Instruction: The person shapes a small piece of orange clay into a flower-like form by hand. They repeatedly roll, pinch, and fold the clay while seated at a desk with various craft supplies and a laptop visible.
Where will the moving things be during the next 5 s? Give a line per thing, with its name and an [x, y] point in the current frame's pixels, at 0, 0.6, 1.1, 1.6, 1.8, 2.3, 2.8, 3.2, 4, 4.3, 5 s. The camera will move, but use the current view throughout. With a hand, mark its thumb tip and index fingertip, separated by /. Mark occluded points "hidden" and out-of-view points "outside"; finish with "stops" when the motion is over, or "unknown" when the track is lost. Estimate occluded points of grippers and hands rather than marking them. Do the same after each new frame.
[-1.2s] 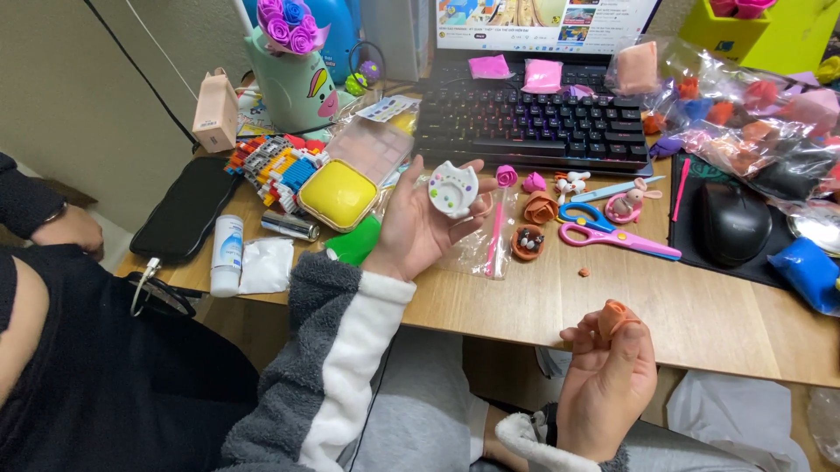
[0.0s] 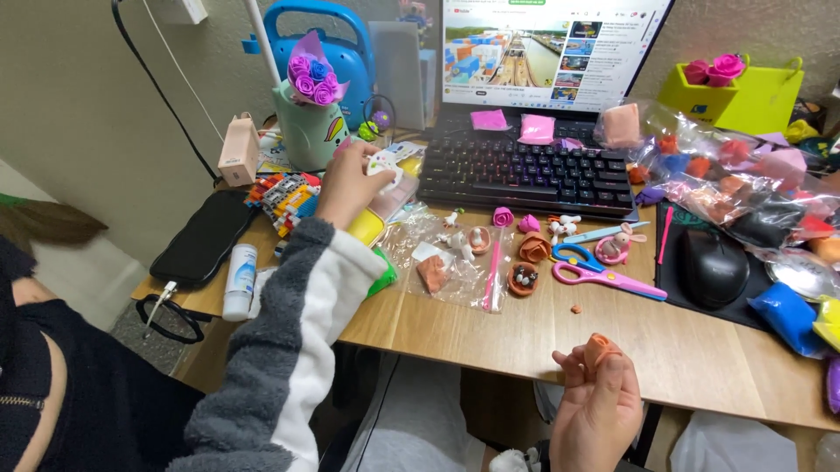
white cat-shaped clay dish with colored dots: [383, 165] [379, 158] [378, 171] [381, 193] [387, 188] [394, 202] [397, 199] [396, 202] [324, 188] stops
orange clay flower: [601, 353] [600, 353] [600, 353] [601, 353] [601, 353] [600, 353] [597, 355] [597, 358] [582, 360] [570, 364] [565, 372]
left hand: [395, 174]/[384, 154] [381, 165]/[379, 148] [382, 176]/[380, 160] [383, 203]/[378, 188] [381, 185]/[375, 184] [379, 182]/[374, 185] [401, 218]/[396, 218] [409, 232]/[395, 198] [572, 376]/[568, 329] [565, 376]/[569, 358] [559, 383]/[567, 371]
right hand: [618, 355]/[600, 344] [617, 354]/[597, 344] [618, 352]/[600, 343] [619, 357]/[599, 346] [620, 358]/[597, 347] [617, 356]/[600, 350] [620, 362]/[596, 350] [619, 366]/[595, 353] [599, 368]/[591, 357] [586, 374]/[574, 366] [573, 378]/[580, 384]

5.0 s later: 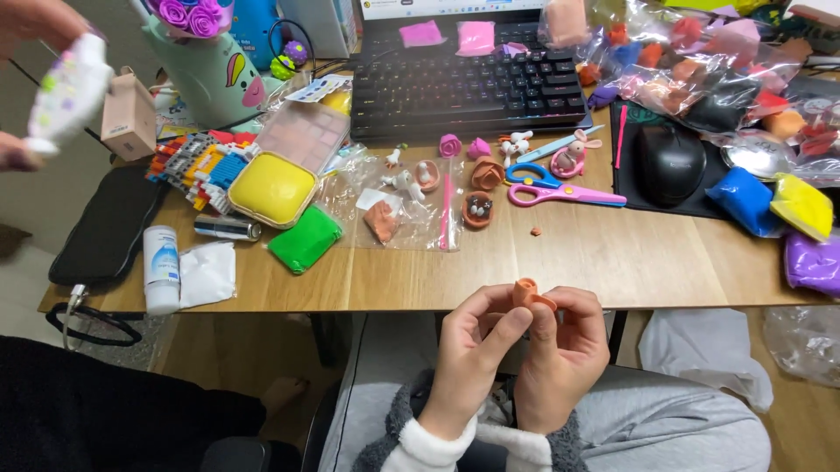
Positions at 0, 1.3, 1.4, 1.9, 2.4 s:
orange clay flower: [528, 294] [494, 293] [497, 295] [497, 291] [534, 262]
left hand: [522, 307]/[531, 293] [470, 288]/[503, 314] [471, 288]/[509, 303] [477, 287]/[494, 285] [470, 284]/[481, 266]
right hand: [536, 299]/[544, 303] [489, 307]/[496, 289] [493, 308]/[501, 290] [492, 304]/[505, 282] [531, 279]/[541, 261]

